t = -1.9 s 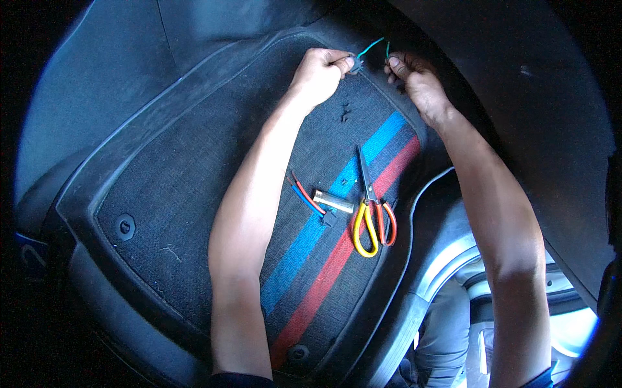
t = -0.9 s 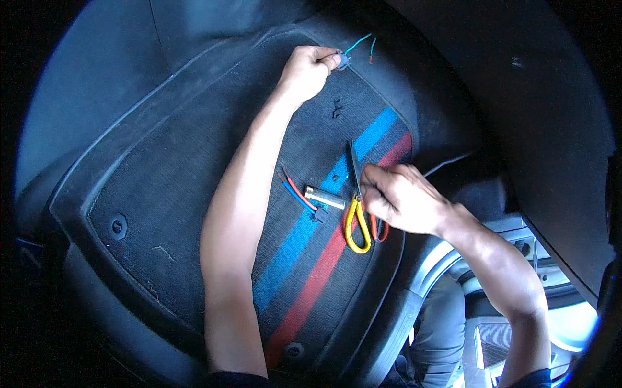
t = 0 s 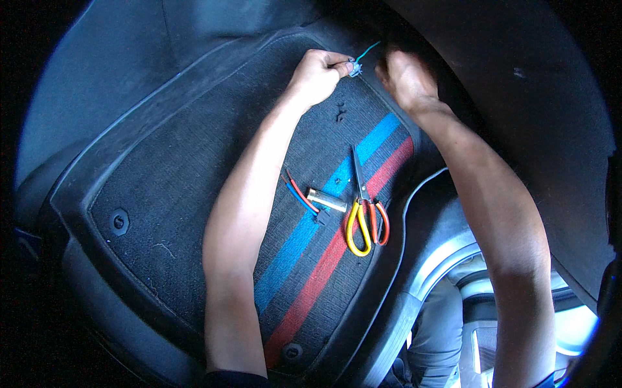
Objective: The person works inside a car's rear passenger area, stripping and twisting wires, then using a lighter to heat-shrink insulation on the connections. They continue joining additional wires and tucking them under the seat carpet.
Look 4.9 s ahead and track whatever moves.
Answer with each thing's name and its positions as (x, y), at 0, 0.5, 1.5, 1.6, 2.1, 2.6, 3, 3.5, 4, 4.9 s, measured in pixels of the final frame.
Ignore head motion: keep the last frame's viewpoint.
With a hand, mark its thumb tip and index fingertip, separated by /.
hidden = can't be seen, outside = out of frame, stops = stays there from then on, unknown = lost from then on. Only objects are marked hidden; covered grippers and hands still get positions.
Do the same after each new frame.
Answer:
green wires with grey connector: (360, 59) (353, 54) (369, 58) (371, 65) (374, 61) (380, 66) hidden hidden hidden hidden
red and blue wire pigtail with black plug: (304, 199) (304, 199) (301, 195) (293, 192) (368, 311) (363, 298) (394, 281) (457, 306) (473, 317) (477, 320)
left hand: (352, 67)/(351, 62) (345, 64)/(342, 58) (362, 65)/(360, 58) (361, 63)/(358, 57) (368, 70)/(357, 58) (345, 134)/(344, 123) (424, 237)/(413, 239) (466, 310)/(469, 301) (474, 324)/(474, 314) (479, 322)/(482, 318)
right hand: (383, 68)/(391, 68) (346, 108)/(347, 104) (309, 209)/(313, 192) (302, 203)/(309, 191) (366, 314)/(375, 304) (365, 305)/(371, 299) (400, 282)/(398, 281) (466, 316)/(467, 310) (492, 316)/(484, 311) (495, 323)/(492, 314)

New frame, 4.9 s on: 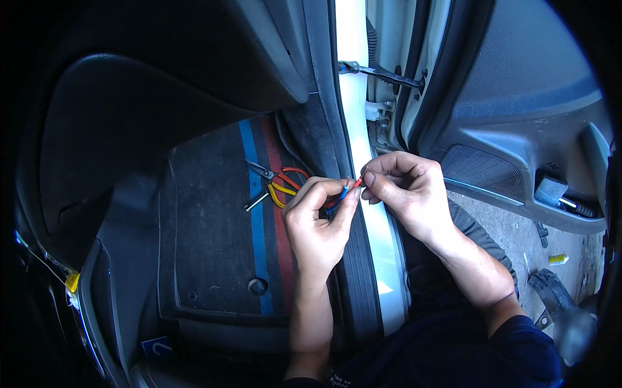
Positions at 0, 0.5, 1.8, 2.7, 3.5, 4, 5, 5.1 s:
red and blue wire pigtail with black plug: (347, 192) (354, 192) (354, 187) (358, 195) (361, 205) (361, 200) (363, 211) (363, 211)
left hand: (354, 191)/(348, 187) (361, 191)/(355, 186) (353, 187)/(352, 174) (355, 189)/(351, 184) (357, 190)/(355, 178) (357, 191)/(354, 180) (346, 186)/(346, 178) (341, 183)/(342, 174)
right hand: (370, 178)/(364, 172) (375, 181)/(372, 171) (370, 188)/(367, 180) (368, 189)/(369, 186) (370, 192)/(369, 184) (367, 193)/(367, 186) (372, 187)/(365, 177) (370, 182)/(363, 174)

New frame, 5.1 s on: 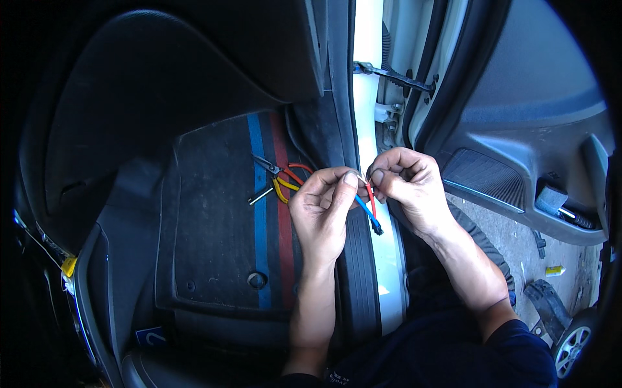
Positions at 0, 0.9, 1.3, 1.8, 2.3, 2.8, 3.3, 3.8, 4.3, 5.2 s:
red and blue wire pigtail with black plug: (370, 208) (345, 178) (346, 180) (347, 180) (342, 189) (353, 194) (355, 202) (352, 195) (330, 177) (354, 174)
left hand: (350, 178)/(352, 170) (352, 181)/(348, 167) (354, 182)/(347, 167) (355, 182)/(350, 168) (357, 181)/(350, 168) (371, 193)/(366, 181) (358, 187)/(366, 181) (346, 171)/(357, 171) (343, 175)/(343, 165) (360, 174)/(362, 164)
right hand: (378, 180)/(372, 172) (371, 184)/(373, 138) (369, 188)/(364, 151) (372, 185)/(371, 157) (376, 181)/(377, 177) (375, 164)/(376, 184) (376, 175)/(374, 171) (369, 161)/(373, 159) (361, 172)/(365, 180) (386, 171)/(390, 176)

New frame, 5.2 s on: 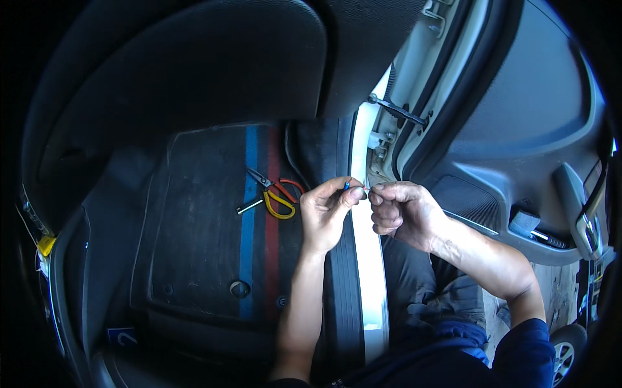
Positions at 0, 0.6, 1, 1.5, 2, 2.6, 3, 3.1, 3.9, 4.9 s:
green wires with grey connector: hidden (210, 122) (210, 122) (210, 122) (210, 122) (210, 122) (219, 106) (218, 105) (218, 118) (219, 119)
red and blue wire pigtail with black plug: (352, 190) (373, 216) (357, 213) (335, 211) (281, 192) (251, 173) (212, 125) (214, 122) (208, 109) (208, 112)
left hand: (357, 190)/(359, 182) (386, 212)/(387, 206) (368, 208)/(370, 204) (344, 205)/(348, 200) (288, 197)/(293, 196) (253, 173)/(254, 167) (216, 123)/(214, 123) (218, 120)/(215, 119) (215, 104)/(214, 108) (214, 104)/(219, 110)
right hand: (381, 189)/(383, 194) (399, 211)/(404, 203) (393, 211)/(390, 193) (356, 201)/(355, 196) (299, 195)/(304, 193) (260, 156)/(265, 162) (241, 109)/(242, 101) (237, 107)/(239, 100) (221, 106)/(225, 106) (223, 106)/(222, 102)

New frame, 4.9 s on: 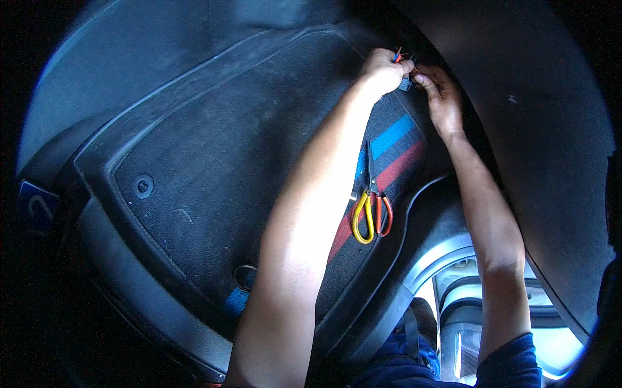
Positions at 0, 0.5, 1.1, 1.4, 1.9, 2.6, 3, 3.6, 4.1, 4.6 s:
green wires with grey connector: (406, 81) (406, 79) (410, 82) (409, 81) (408, 82) (411, 82) (412, 78) (417, 72) (414, 64) (410, 62)
red and blue wire pigtail with black plug: (398, 58) (397, 58) (402, 64) (401, 61) (400, 62) (404, 67) (404, 66) (408, 68) (401, 70) (396, 70)
right hand: (418, 76)/(416, 70) (423, 71)/(420, 68) (423, 79)/(422, 70) (416, 79)/(421, 68) (417, 78)/(416, 69) (423, 76)/(425, 67) (422, 79)/(420, 69) (422, 78)/(428, 69) (420, 78)/(424, 75) (419, 67)/(411, 70)

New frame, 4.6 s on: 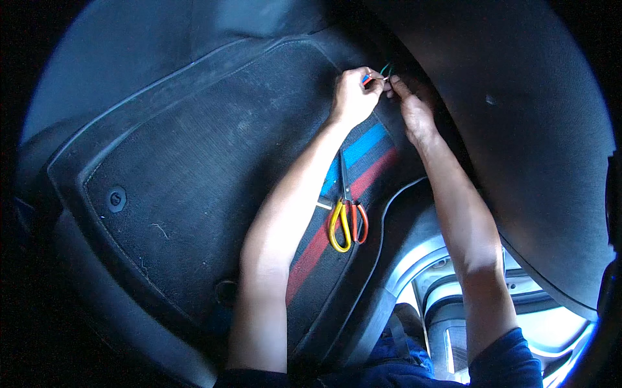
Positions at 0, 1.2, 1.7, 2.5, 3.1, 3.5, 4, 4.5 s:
green wires with grey connector: (384, 71) (371, 75) (378, 86) (384, 72) (383, 83) (386, 72) (388, 76) (380, 70)
red and blue wire pigtail with black plug: (368, 80) (347, 72) (364, 76) (366, 75) (367, 79) (378, 81) (360, 84) (371, 82)
left hand: (381, 80)/(382, 80) (367, 68)/(367, 69) (378, 72)/(377, 74) (378, 73)/(378, 73) (381, 75)/(381, 76) (377, 78)/(378, 70) (384, 75)/(384, 83) (378, 80)/(375, 79)
right hand: (391, 76)/(383, 79) (391, 73)/(384, 76) (387, 77)/(392, 70) (389, 81)/(399, 72) (392, 80)/(400, 81) (391, 79)/(392, 85) (397, 82)/(392, 87) (391, 85)/(388, 88)

